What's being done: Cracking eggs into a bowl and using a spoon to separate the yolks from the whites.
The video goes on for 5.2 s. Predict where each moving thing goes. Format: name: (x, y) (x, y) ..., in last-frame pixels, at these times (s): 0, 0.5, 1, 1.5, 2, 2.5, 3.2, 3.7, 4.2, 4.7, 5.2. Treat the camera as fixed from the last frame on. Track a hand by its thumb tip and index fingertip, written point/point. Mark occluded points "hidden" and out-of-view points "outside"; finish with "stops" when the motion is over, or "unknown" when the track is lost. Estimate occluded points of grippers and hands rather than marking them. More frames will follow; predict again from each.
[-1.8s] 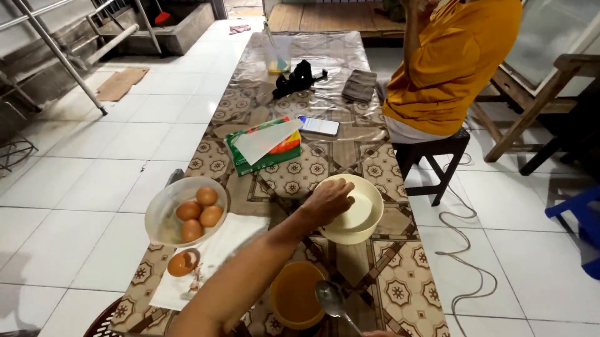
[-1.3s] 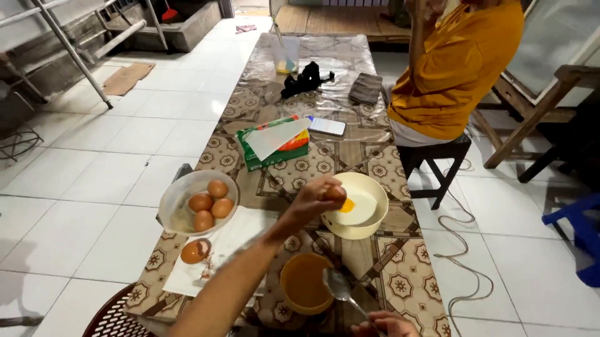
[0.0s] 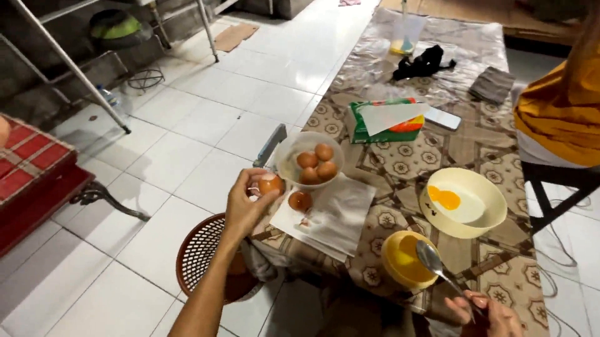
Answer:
metal spoon: (441, 270) (442, 271) (480, 286) (464, 271) (520, 228) (546, 246) (482, 225) (483, 222) (484, 223) (474, 219) (474, 222)
cracked brown egg: (268, 185) (292, 162) (288, 169) stops
large cream bowl: (463, 202) (463, 202) (463, 202) (463, 202) (463, 201) (457, 219) (455, 226) (453, 224) (454, 224) (444, 222) (444, 224)
left hand: (278, 194)/(268, 177) (296, 167)/(292, 152) (373, 181)/(374, 171) (362, 190)/(361, 181) (437, 200)/(419, 193) (423, 192)/(439, 183) (441, 189)/(459, 189) (442, 187)/(460, 189) (440, 186)/(462, 191) (442, 183)/(459, 189) (441, 183)/(461, 193)
right hand: (497, 299)/(475, 302) (498, 305)/(475, 305) (558, 323)/(521, 317) (524, 302)/(500, 295) (551, 258)/(544, 252) (547, 272)/(539, 255) (527, 229)/(505, 223) (517, 220)/(505, 222) (495, 218)/(503, 221) (496, 220)/(492, 219) (497, 218)/(497, 223)

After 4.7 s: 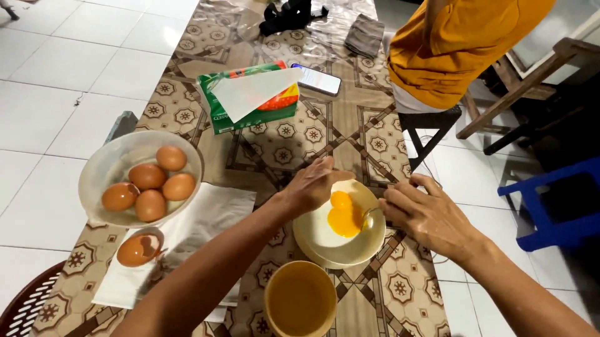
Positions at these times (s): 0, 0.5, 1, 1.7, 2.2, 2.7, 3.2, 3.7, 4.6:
metal spoon: (368, 214) (369, 215) (367, 216) (365, 215) (367, 215) (369, 228) (383, 244) (398, 230) (419, 213)
large cream bowl: (339, 223) (339, 223) (339, 223) (340, 221) (340, 222) (348, 227) (363, 233) (353, 227) (379, 216)
left hand: (330, 173)/(349, 174) (330, 172)/(352, 178) (330, 175)/(354, 182) (340, 173)/(356, 179) (331, 175)/(355, 176) (356, 184)/(367, 182) (382, 195)/(371, 194) (366, 177)/(374, 182) (345, 178)/(346, 170)
right hand: (390, 211)/(386, 211) (390, 206)/(390, 212) (384, 209)/(387, 211) (389, 214)/(380, 212) (387, 211)/(377, 202) (405, 221)/(391, 221) (416, 230)/(394, 234) (427, 225)/(414, 222) (452, 230)/(446, 223)

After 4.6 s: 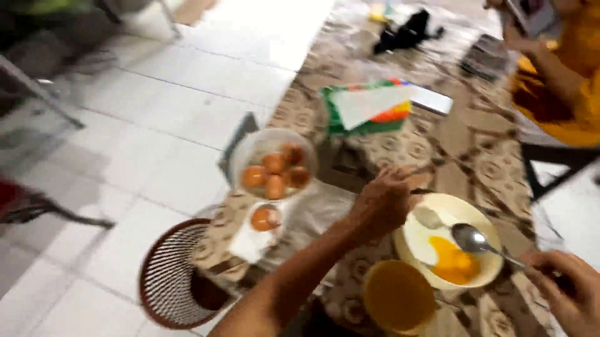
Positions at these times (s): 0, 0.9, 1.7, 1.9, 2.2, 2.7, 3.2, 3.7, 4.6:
metal spoon: (489, 248) (406, 289) (404, 299) (403, 301) (399, 301) (415, 312) (380, 300) (284, 271) (271, 262)
brown egg: (275, 186) hidden (283, 238) (291, 257) (291, 270) (317, 309) (295, 306) (245, 291) (232, 294)
large cream bowl: (450, 242) (425, 258) stops
left hand: (418, 200)/(419, 192) (255, 190)/(254, 166) (285, 224)/(288, 207) (293, 240)/(297, 228) (287, 248)/(297, 239) (320, 302)/(325, 268) (303, 304)/(306, 270) (248, 284)/(258, 258) (247, 292)/(251, 258)
right hand: (528, 273)/(521, 264) (429, 317)/(428, 324) unknown

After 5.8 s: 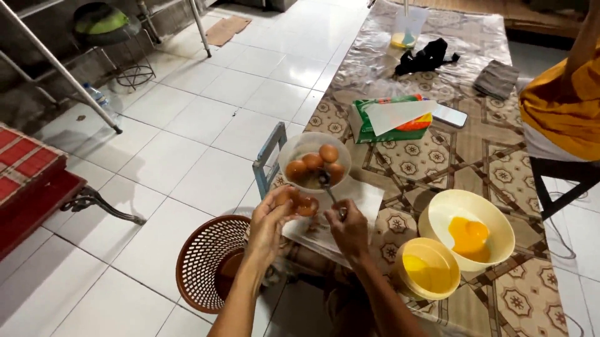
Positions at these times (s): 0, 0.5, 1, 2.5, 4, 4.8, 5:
metal spoon: (330, 192) (298, 193) (302, 160) (344, 195) hidden (334, 128) (350, 121)
brown egg: (286, 199) (278, 208) (283, 209) (298, 187) (312, 235) hidden hidden
empty brown eggshell: (307, 206) (304, 204) (313, 172) (314, 173) hidden hidden hidden
translucent plastic egg bowl: (315, 162) (315, 162) (315, 162) (317, 155) (321, 205) (331, 195) (332, 197)
white paper towel: (336, 215) (336, 215) (336, 215) (336, 215) (353, 195) (362, 180) (368, 177)
left hand: (290, 202)/(289, 185) (280, 208)/(281, 197) (283, 212)/(285, 200) (302, 184)/(310, 179) (319, 242)/(326, 218) (345, 212)/(346, 179) (343, 216)/(339, 178)
right hand: (325, 214)/(331, 208) (302, 215)/(311, 196) (300, 183)/(322, 169) (352, 217)/(355, 218) (360, 176)/(361, 181) (344, 160)/(366, 163) (357, 154)/(376, 158)

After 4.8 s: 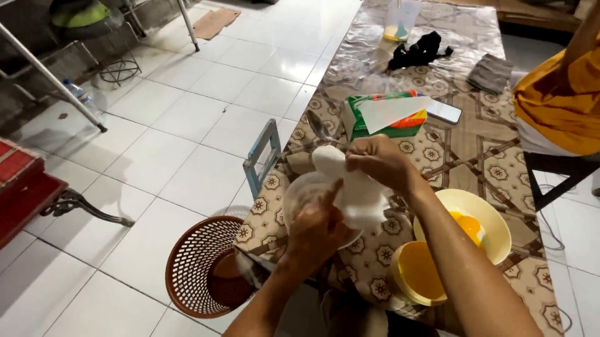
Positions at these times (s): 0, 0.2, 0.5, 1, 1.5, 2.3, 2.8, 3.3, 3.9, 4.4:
metal spoon: (323, 134) (341, 126) (344, 122) (410, 122) (362, 160) (327, 177) (347, 229) (335, 209) (333, 188) (320, 175)
brown egg: hidden hidden hidden (305, 211) (316, 207) (300, 193) (303, 213) (317, 219) (321, 210) (314, 208)
translucent plastic egg bowl: (322, 210) (322, 212) (324, 213) (326, 230) stops
white paper towel: (354, 189) (361, 186) (365, 185) (375, 165) (385, 196) stops
left hand: (338, 221)/(338, 186) (335, 225)/(331, 185) (336, 218)/(327, 182) (317, 213)/(315, 194) (320, 216)/(319, 193) (306, 203)/(302, 179) (311, 224)/(312, 205) (323, 224)/(326, 208) (327, 217)/(328, 201) (324, 224)/(329, 195)
right hand: (336, 167)/(358, 171) (349, 161)/(369, 165) (354, 161)/(377, 163) (413, 155)/(410, 158) (380, 188)/(372, 186) (341, 204)/(339, 204) (345, 254)/(346, 262) (352, 238)/(347, 233) (346, 216)/(339, 207) (318, 205)/(319, 197)

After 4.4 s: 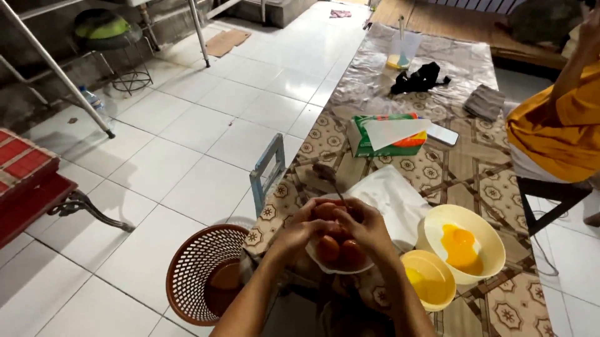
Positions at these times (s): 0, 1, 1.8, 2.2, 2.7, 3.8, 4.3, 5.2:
metal spoon: (332, 182) (319, 186) (324, 186) (322, 188) (319, 182) (330, 180) (339, 171) (335, 187)
left hand: (337, 226)/(341, 200) (331, 219)/(333, 199) (336, 225)/(336, 199) (334, 222)/(334, 197) stops
right hand: (330, 209)/(331, 202) (338, 208)/(337, 206) (344, 205)/(344, 205) (345, 207)/(338, 202) (336, 203)/(336, 198) (355, 196)/(344, 190) (348, 197)/(347, 193) (351, 207)/(345, 206)

